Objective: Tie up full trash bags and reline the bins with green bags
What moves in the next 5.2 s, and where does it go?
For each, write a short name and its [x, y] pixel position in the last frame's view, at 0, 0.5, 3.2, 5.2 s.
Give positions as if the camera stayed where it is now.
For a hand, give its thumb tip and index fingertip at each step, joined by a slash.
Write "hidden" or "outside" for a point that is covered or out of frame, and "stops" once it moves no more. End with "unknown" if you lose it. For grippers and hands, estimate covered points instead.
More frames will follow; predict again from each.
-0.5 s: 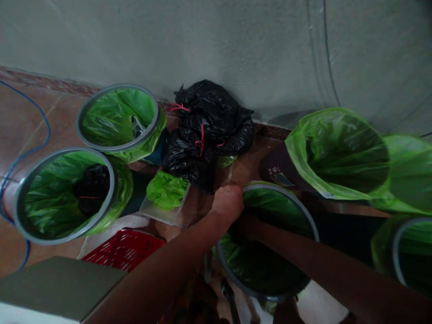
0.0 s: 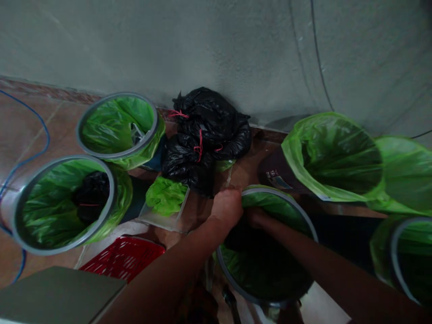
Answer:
small blue bin with green liner and gray rim: [267, 245] [265, 246] [263, 194] [295, 156]
brown bin with green liner: [325, 164] [325, 164] [370, 168] [355, 173]
large blue bin with green liner and gray rim: [408, 259] [408, 259] [408, 259] outside

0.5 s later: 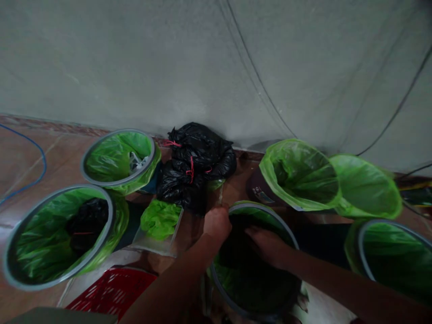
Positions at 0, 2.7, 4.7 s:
small blue bin with green liner and gray rim: [255, 259] [248, 209] [270, 174]
brown bin with green liner: [294, 178] [330, 180] [323, 184]
large blue bin with green liner and gray rim: [391, 261] [391, 261] outside

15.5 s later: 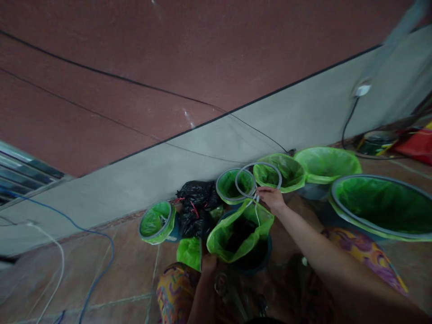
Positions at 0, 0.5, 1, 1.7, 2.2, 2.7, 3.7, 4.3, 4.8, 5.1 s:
filled green trash bag with white drawstring: [240, 232] [240, 235] [240, 236] [242, 237] [246, 230] [248, 235] [253, 236] [247, 241] stops
right hand: [254, 192]/[256, 191] [251, 199]/[248, 198] [249, 199]/[244, 197] [251, 191]/[248, 188] [225, 256]/[216, 237] [235, 240]/[236, 243] [239, 202]/[230, 194] [232, 223]/[235, 230] [230, 227]/[232, 232] [231, 222]/[234, 228]

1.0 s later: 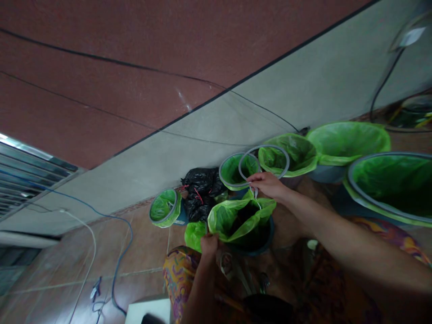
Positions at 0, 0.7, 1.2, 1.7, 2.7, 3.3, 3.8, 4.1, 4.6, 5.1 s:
filled green trash bag with white drawstring: [241, 221] [242, 223] [246, 216] [248, 221] [252, 223] [246, 227] stops
left hand: [218, 233]/[219, 239] [210, 221]/[209, 229] [223, 216]/[221, 223] [209, 212]/[208, 218] [243, 199]/[245, 203] [228, 192]/[227, 191] [218, 196]/[215, 192] [242, 215]/[239, 218] [241, 217]/[238, 223] [236, 212]/[239, 218]
right hand: [250, 185]/[245, 183] [252, 176]/[249, 174] [224, 240]/[216, 223] [236, 225]/[238, 227] [237, 189]/[228, 181] [233, 210]/[236, 216] [230, 213]/[232, 218] [231, 208]/[234, 214] [230, 215]/[234, 224] [239, 215]/[239, 214]

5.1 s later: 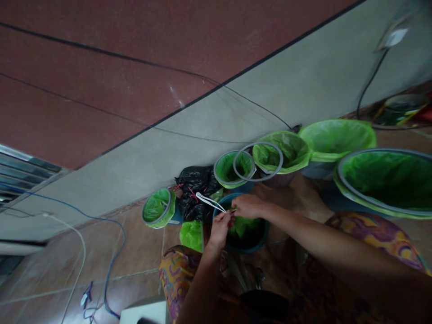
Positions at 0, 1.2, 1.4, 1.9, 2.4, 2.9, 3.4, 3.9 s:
left hand: [232, 211]/[234, 216] [231, 217]/[235, 218] [231, 217]/[234, 219] [231, 217]/[235, 219] [231, 215]/[235, 216] [228, 214]/[229, 217] [239, 215]/[237, 215] [233, 210]/[232, 213]
right hand: [234, 214]/[235, 212] [236, 216]/[232, 219] [236, 214]/[233, 217] [237, 206]/[227, 202] [239, 200]/[237, 201] [234, 196]/[233, 201] [226, 210]/[232, 213] [237, 212]/[235, 216]

